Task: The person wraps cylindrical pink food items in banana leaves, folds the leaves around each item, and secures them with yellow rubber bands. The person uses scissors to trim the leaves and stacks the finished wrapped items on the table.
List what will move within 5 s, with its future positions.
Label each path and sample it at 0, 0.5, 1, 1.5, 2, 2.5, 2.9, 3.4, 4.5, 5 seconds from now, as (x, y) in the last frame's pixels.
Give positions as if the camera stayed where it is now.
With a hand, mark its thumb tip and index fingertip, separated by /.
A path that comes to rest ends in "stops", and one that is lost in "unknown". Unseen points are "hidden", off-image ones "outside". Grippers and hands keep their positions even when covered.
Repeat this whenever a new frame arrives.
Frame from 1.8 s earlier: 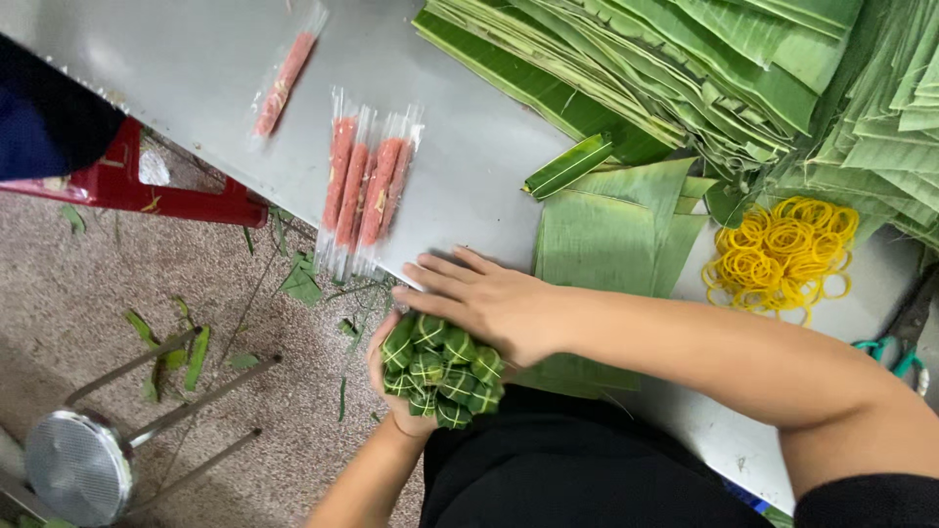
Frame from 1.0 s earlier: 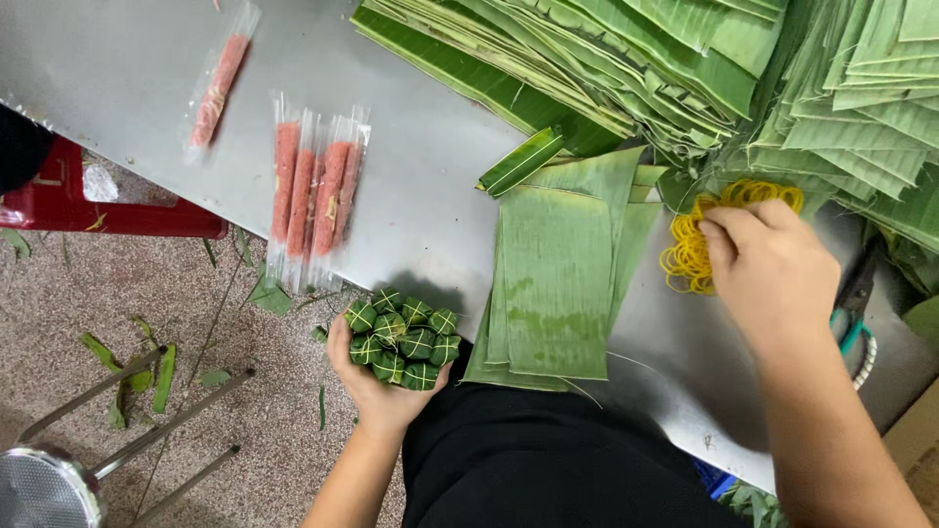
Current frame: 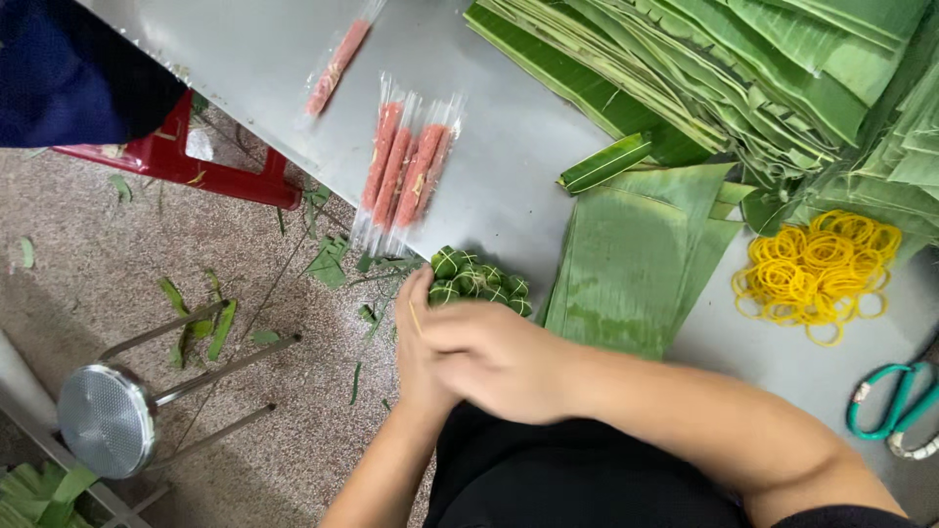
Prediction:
bundle of leaf-wrapped rolls: (477, 289) (478, 307) (479, 307) (509, 283) (530, 260) (535, 248) (538, 244) (542, 257) (435, 155) hidden
yellow rubber band: (417, 318) (463, 325) (521, 312) hidden hidden hidden hidden hidden (456, 150) hidden
left hand: (482, 319)/(429, 268) (523, 330)/(434, 285) (520, 334)/(426, 301) (546, 341)/(422, 275) (487, 308)/(495, 274) (501, 267)/(469, 280) (553, 302)/(507, 199) (555, 305)/(509, 225) (435, 201)/(391, 171) outside
right hand: (451, 360)/(451, 355) (472, 261)/(469, 256) (482, 239)/(482, 240) (555, 269)/(517, 231) (582, 270)/(571, 243) (597, 267)/(584, 242) (593, 257)/(594, 226) (551, 323)/(570, 199) (596, 298)/(611, 217) (583, 300)/(576, 283)

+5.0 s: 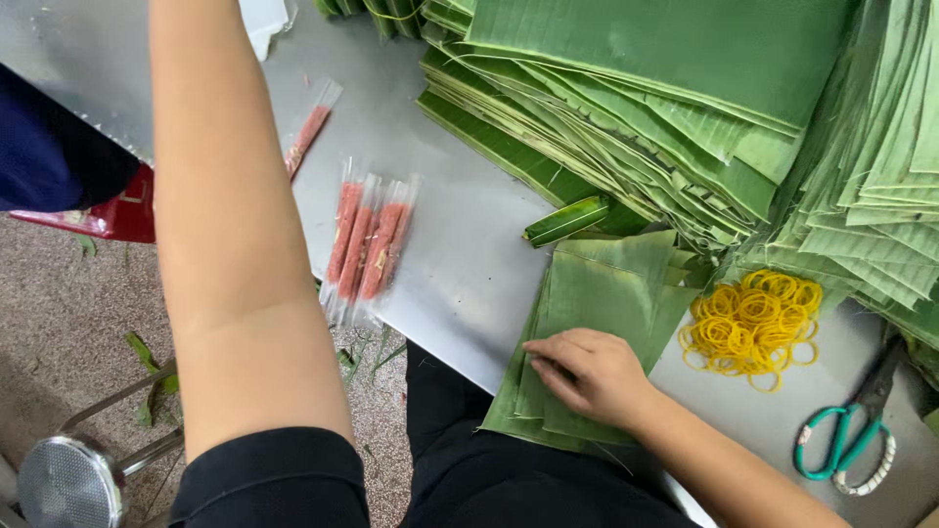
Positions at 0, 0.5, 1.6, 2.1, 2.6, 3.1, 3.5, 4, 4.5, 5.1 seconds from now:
single leaf-wrapped roll: (566, 220) (566, 220) (436, 227) (447, 232) stops
teal-handled scissors: (860, 417) (860, 417) (860, 417) (860, 417) (860, 417) (860, 417) (860, 417) (860, 417) (880, 430) (666, 478)
large dark green banana leaf sheets: (660, 51) (660, 51) (673, 98) (675, 140) (599, 227) (668, 283) (618, 263) (591, 202) (598, 215) (543, 268)
left hand: (288, 7)/outside (446, 173)/(409, 112) (485, 274)/(457, 228) (555, 244)/(541, 187) (549, 231)/(569, 227) (410, 317)/(452, 252) (507, 303)/(522, 275) (491, 246)/(492, 226) (476, 273)/(474, 261) (443, 343)/(448, 346)
right hand: (537, 367)/(529, 351) (615, 234)/(616, 229) (667, 96)/(700, 73) (627, 160)/(637, 158) (653, 304)/(590, 283) (747, 250)/(768, 206) (686, 248)/(680, 215) (754, 341)/(775, 286) (849, 462)/(906, 470) (692, 493)/(633, 466)

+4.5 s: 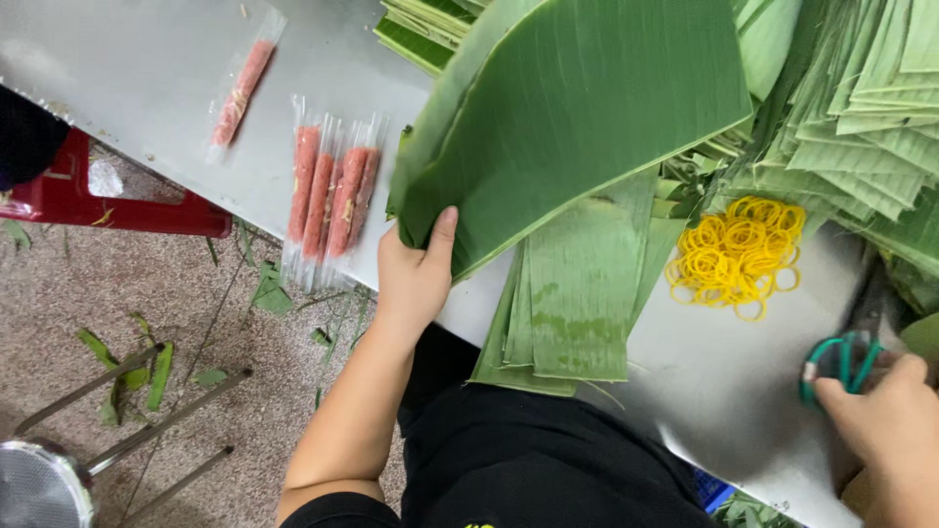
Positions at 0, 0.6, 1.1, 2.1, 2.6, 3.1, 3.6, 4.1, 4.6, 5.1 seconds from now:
teal-handled scissors: (854, 346) (653, 397) (606, 358) (586, 409) (692, 388) (840, 356) stops
large dark green banana leaf sheets: (572, 117) (519, 192) (515, 232) (543, 221) (528, 206) (528, 205) (494, 235) (789, 162) hidden hidden
cut banana leaf wrapper: hidden hidden hidden hidden hidden hidden hidden (528, 282) (570, 275) (570, 282)
left hand: (452, 214)/(449, 203) (423, 291)/(429, 295) (429, 326)/(428, 317) (477, 316)/(488, 302) (449, 301)/(468, 303) (455, 297)/(449, 280) (424, 324)/(439, 314) (453, 309)/(453, 290) (485, 289)/(471, 284) (410, 264)/(432, 248)
right hand: (824, 379)/(877, 381) (679, 411)/(621, 395) (605, 377)/(586, 379) (579, 438)/(572, 409) (707, 423)/(720, 387) (666, 330)/(689, 285) (563, 304)/(547, 236) (858, 219)/(860, 204) (536, 354)/(511, 299) (607, 330)/(604, 279)

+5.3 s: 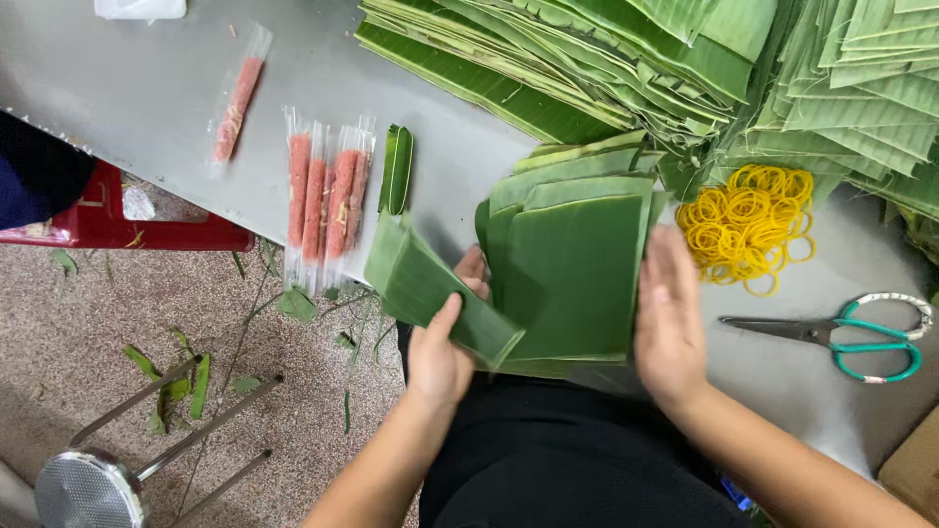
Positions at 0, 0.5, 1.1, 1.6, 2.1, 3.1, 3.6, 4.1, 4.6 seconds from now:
cut banana leaf wrapper: (569, 276) (554, 266) (567, 289) (618, 1) (616, 56) (611, 179) (613, 188) (637, 209) (563, 266)
narrow banana leaf offcuts: (437, 293) (480, 293) (583, 434) (495, 289) (501, 215) (534, 274) (390, 316) (522, 311) hidden
broad pale green banana leaf sheet: hidden hidden hidden hidden (583, 32) (534, 30) stops
left hand: (461, 294)/(479, 279) (492, 307)/(502, 284) (557, 372)/(563, 328) (497, 298)/(482, 251) (489, 239)/(517, 218) (530, 284)/(531, 270) (427, 333)/(432, 328) (504, 325)/(476, 300) (506, 354)/(532, 322)
right hand: (650, 285)/(664, 231) (578, 247)/(586, 195) (584, 287)/(558, 213) (608, 16)/outside outside (584, 195)/(583, 172) (604, 180)/(605, 146) (606, 221)/(615, 185) (546, 264)/(539, 233)

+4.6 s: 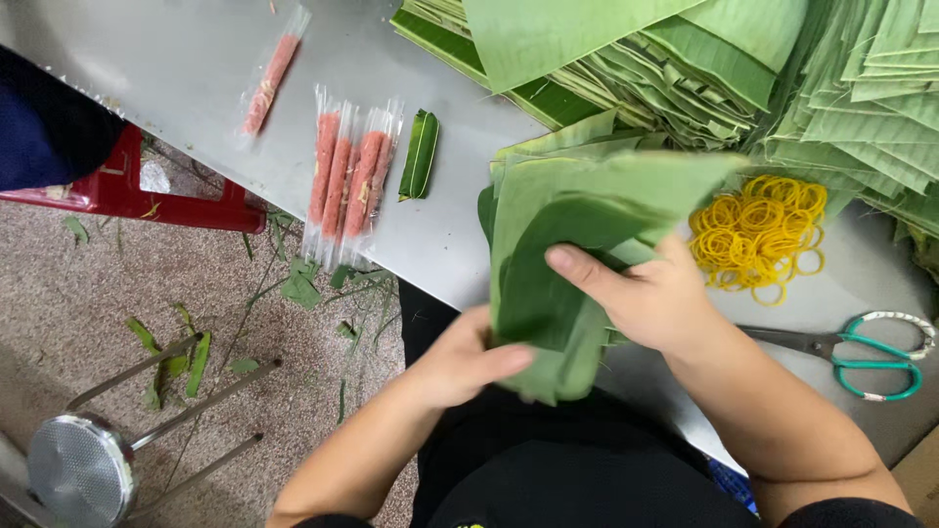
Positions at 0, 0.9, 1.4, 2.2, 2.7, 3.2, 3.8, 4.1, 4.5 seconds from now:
cut banana leaf wrapper: (580, 264) (567, 351) (563, 255) (560, 258) (564, 265) (566, 255) (556, 260) (564, 270) (572, 259)
pink meat stick in clear plastic: hidden (361, 187) (365, 162) (556, 278) (563, 275) hidden hidden hidden hidden
left hand: (516, 346)/(543, 318) (575, 334)/(571, 311) (369, 173)/(351, 167) (518, 282)/(525, 280) (550, 317)/(549, 283) (553, 281)/(552, 255) (550, 327)/(553, 299) (551, 302)/(561, 278) (559, 278)/(561, 257)
right hand: (565, 260)/(560, 229) (571, 316)/(574, 296) (542, 305)/(522, 277) (610, 284)/(612, 300) (589, 316)/(584, 277) (580, 292)/(576, 257) (576, 274)/(569, 242) (583, 302)/(577, 259) (581, 293)/(583, 257)

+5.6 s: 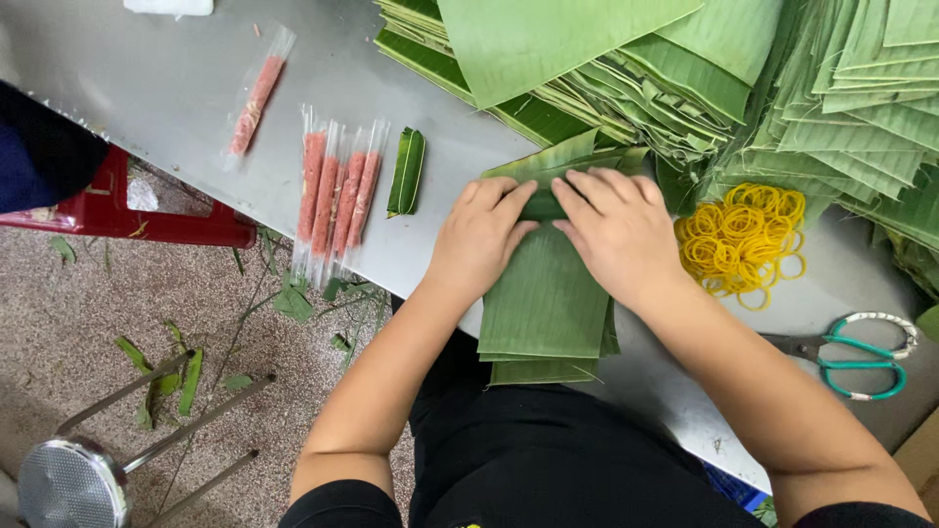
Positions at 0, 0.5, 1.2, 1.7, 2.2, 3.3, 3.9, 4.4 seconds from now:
cut banana leaf wrapper: (543, 205) (542, 289) (568, 316) (559, 348) hidden (587, 349) (551, 326) (526, 282)
yellow rubber band: hidden hidden hidden hidden hidden (673, 253) (589, 285) (528, 298)
left hand: (535, 228)/(532, 183) (540, 305)/(552, 262) (556, 382)/(545, 253) (547, 371)/(572, 290) (556, 356)/(595, 348) (585, 400)/(584, 291) (539, 396)/(561, 263) (534, 341)/(508, 226)
right hand: (563, 227)/(558, 185) (572, 308)/(562, 239) (588, 369)/(571, 296) (554, 377)/(538, 341) (556, 370)/(554, 340) (658, 251)/(671, 243) (593, 298)/(589, 289) (553, 359)/(562, 351)

